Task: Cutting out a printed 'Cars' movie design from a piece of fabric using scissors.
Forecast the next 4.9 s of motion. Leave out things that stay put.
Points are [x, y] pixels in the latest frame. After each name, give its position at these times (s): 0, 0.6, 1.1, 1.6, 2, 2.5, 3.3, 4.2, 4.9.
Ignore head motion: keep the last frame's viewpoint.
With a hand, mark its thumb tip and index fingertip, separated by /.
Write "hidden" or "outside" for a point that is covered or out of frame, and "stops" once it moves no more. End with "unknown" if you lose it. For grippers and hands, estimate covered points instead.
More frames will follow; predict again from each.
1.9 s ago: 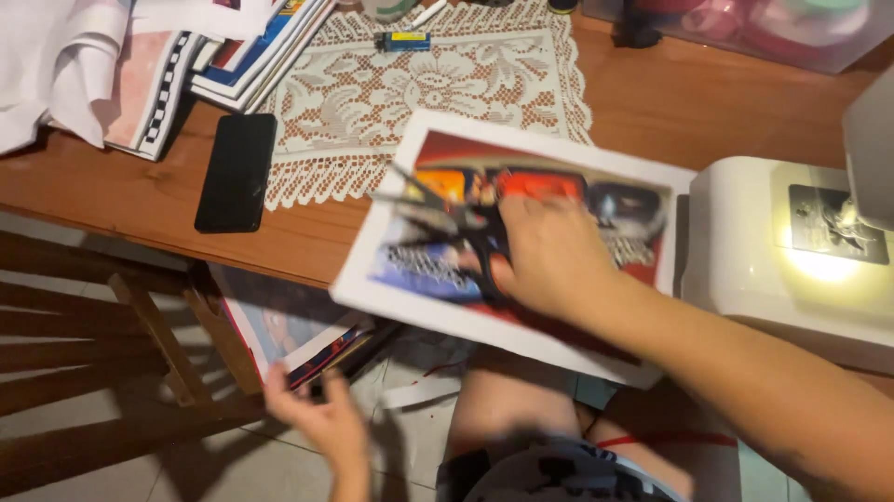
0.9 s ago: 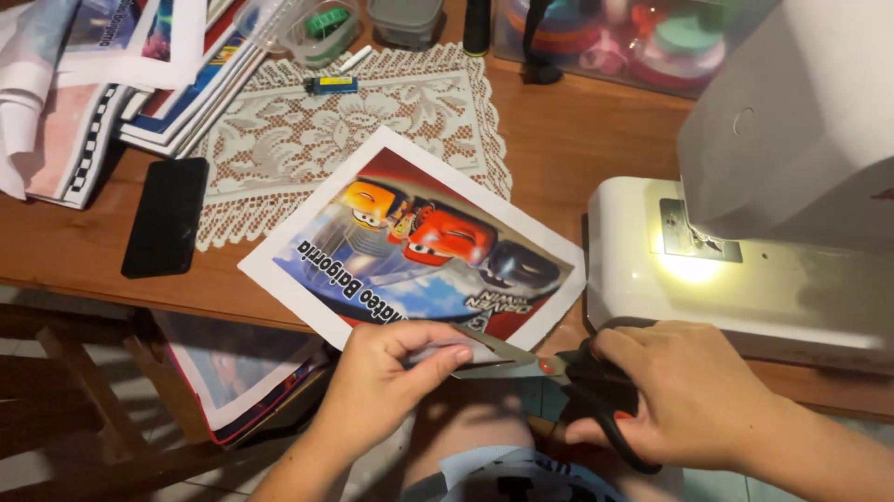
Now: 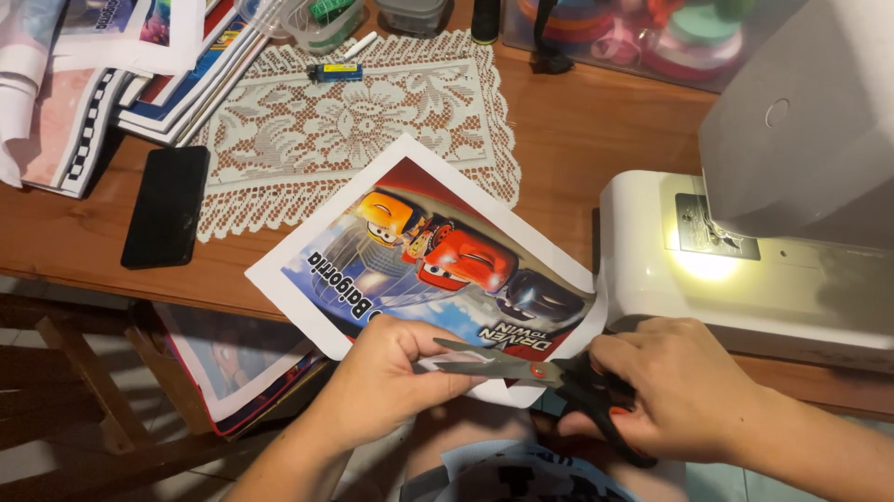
printed Cars fabric panel: [423, 275] [430, 274] [431, 278] [431, 283] [432, 283] [432, 280] [403, 212] [392, 233] [386, 244]
black and red scissors: [545, 372] [548, 379] [550, 384] [551, 387] [550, 385] [576, 414] [588, 456] [551, 384] [461, 322]
left hand: [481, 380]/[497, 368] [489, 386]/[498, 375] [494, 396]/[482, 389] [501, 402]/[484, 397] [496, 399]/[484, 389] [492, 391]/[482, 385] [409, 279]/[418, 246] [388, 343]/[416, 316] [390, 346]/[408, 332]
right hand: [565, 432]/[621, 385] [572, 443]/[627, 389] [582, 436]/[633, 388] [627, 420]/[633, 389] [607, 423]/[636, 389] [625, 431]/[639, 405] [648, 481]/[655, 460] [579, 433]/[610, 376] [485, 376]/[531, 316]

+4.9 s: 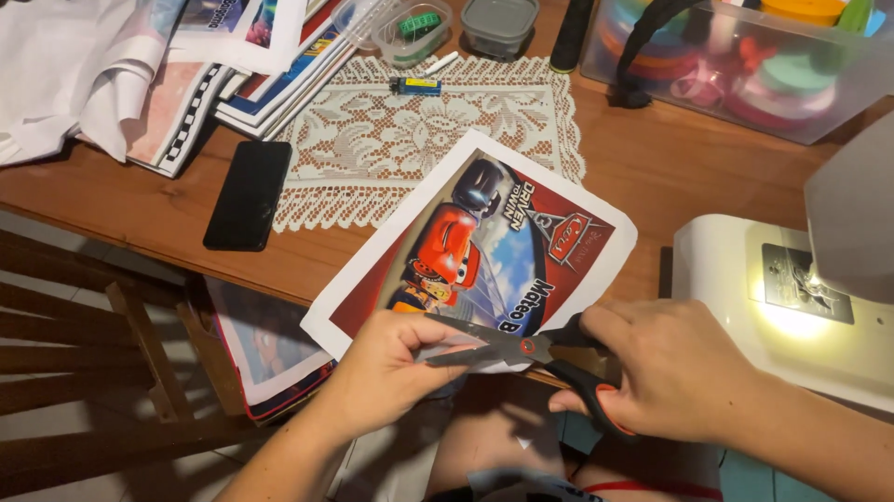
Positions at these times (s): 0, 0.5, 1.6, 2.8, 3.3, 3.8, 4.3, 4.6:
printed Cars fabric panel: [478, 261] [472, 269] [485, 280] [492, 288] [497, 296] [464, 241] [483, 235] [478, 241]
black and red scissors: [534, 347] [539, 359] [557, 363] [548, 372] [613, 465] [626, 476] [644, 470] [636, 359]
left hand: [472, 363]/[489, 351] [482, 373]/[495, 368] [481, 368]/[489, 356] [498, 380]/[477, 390] [473, 388]/[503, 349] [493, 313]/[493, 273] [503, 373]/[559, 365] [514, 353]/[529, 343]
right hand: [555, 406]/[608, 351] [564, 408]/[612, 364] [585, 415]/[632, 370] [581, 421]/[630, 375] [639, 454]/[685, 464] [651, 483]/[681, 484] [717, 501]/[712, 470] [647, 437]/[681, 381]

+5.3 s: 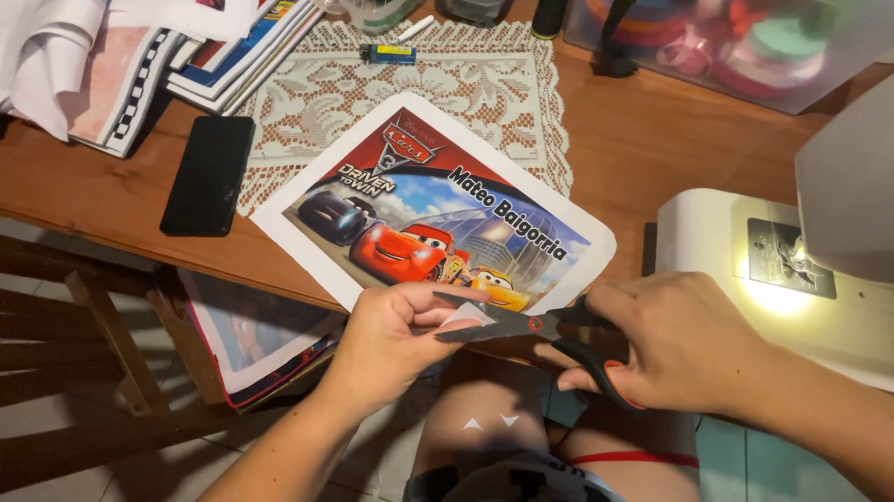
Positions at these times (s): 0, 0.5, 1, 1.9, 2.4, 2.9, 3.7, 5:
printed Cars fabric panel: [430, 223] [431, 226] [432, 228] [441, 240] [443, 243] [444, 244] [465, 215] [457, 249]
black and red scissors: [541, 323] [543, 327] [550, 331] [543, 340] [547, 341] [553, 345] [592, 450] [508, 328]
left hand: [476, 330]/[487, 300] [480, 346]/[486, 299] [472, 337]/[479, 324] [484, 349]/[490, 326] [487, 351]/[490, 337] [495, 352]/[489, 354] [478, 265]/[484, 222] [425, 341]/[441, 329]
right hand: [563, 384]/[606, 322] [573, 379]/[615, 333] [576, 384]/[625, 347] [570, 399]/[624, 349] [574, 392]/[628, 348] [594, 375]/[642, 347] [624, 442]/[630, 430] [528, 378]/[582, 332]

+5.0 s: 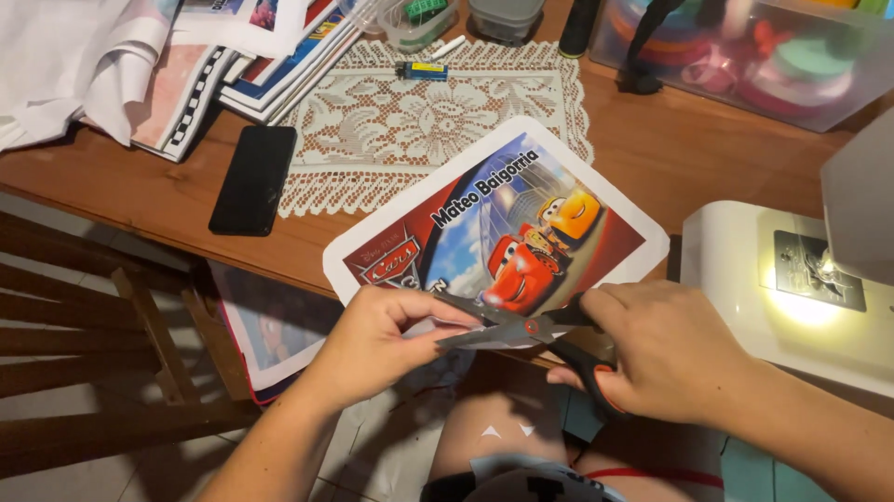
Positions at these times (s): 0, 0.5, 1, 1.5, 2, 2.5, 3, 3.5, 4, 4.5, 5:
printed Cars fabric panel: [492, 248] [491, 254] [493, 260] [494, 270] [496, 275] [497, 280] [499, 283] [500, 284] [496, 291] [503, 242] [507, 241]
black and red scissors: [536, 328] [528, 331] [540, 340] [545, 347] [552, 349] [556, 351] [544, 358] [547, 449] [565, 316] [487, 203] [557, 392]
left hand: [459, 334]/[474, 323] [469, 345]/[484, 334] [473, 354]/[483, 345] [486, 361]/[489, 352] [484, 357]/[489, 343] [484, 360]/[488, 356] [494, 368]/[491, 368] [487, 366]/[489, 365] [453, 415]/[463, 393] [405, 391]/[403, 362] [399, 417]/[414, 423]
right hand: [556, 377]/[609, 334] [546, 380]/[596, 336] [567, 385]/[620, 353] [574, 397]/[624, 355] [578, 402]/[631, 360] [583, 402]/[634, 360] [571, 408]/[620, 362] [640, 463]/[620, 413] [561, 377]/[592, 336] [493, 248]/[534, 211] [531, 429]/[545, 398]

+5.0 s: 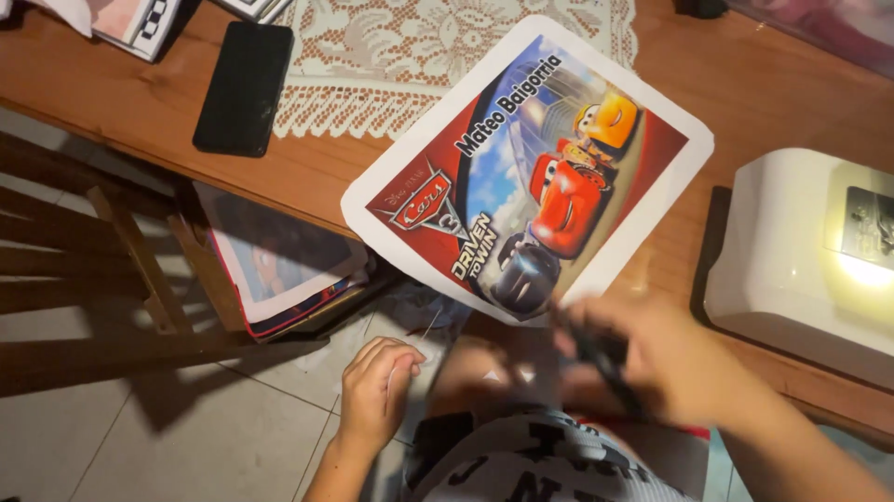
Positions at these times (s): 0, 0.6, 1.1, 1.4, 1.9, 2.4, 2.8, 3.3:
printed Cars fabric panel: [527, 170] [527, 170] [527, 170] [527, 170] [534, 172] [535, 174] [551, 176] [551, 176]
black and red scissors: [587, 342] [515, 378] [451, 109] [383, 70] [391, 77] stops
red ribbon: [657, 425] [657, 425] [657, 425] [701, 436] [694, 431] [688, 413] [732, 412] [795, 458]
left hand: [406, 355]/[421, 362] [456, 380]/[456, 340] [455, 140]/[449, 131] [398, 70]/[371, 39] [604, 257]/[630, 184] [555, 222]/[584, 209] [706, 309]/[715, 288] [752, 452]/[747, 445]
right hand: [554, 378]/[570, 347] [544, 413]/[569, 391] [584, 433]/[573, 412] [607, 422]/[610, 401] [590, 425]/[588, 418] [631, 398]/[624, 394] [686, 415]/[690, 418] [735, 448]/[732, 432]

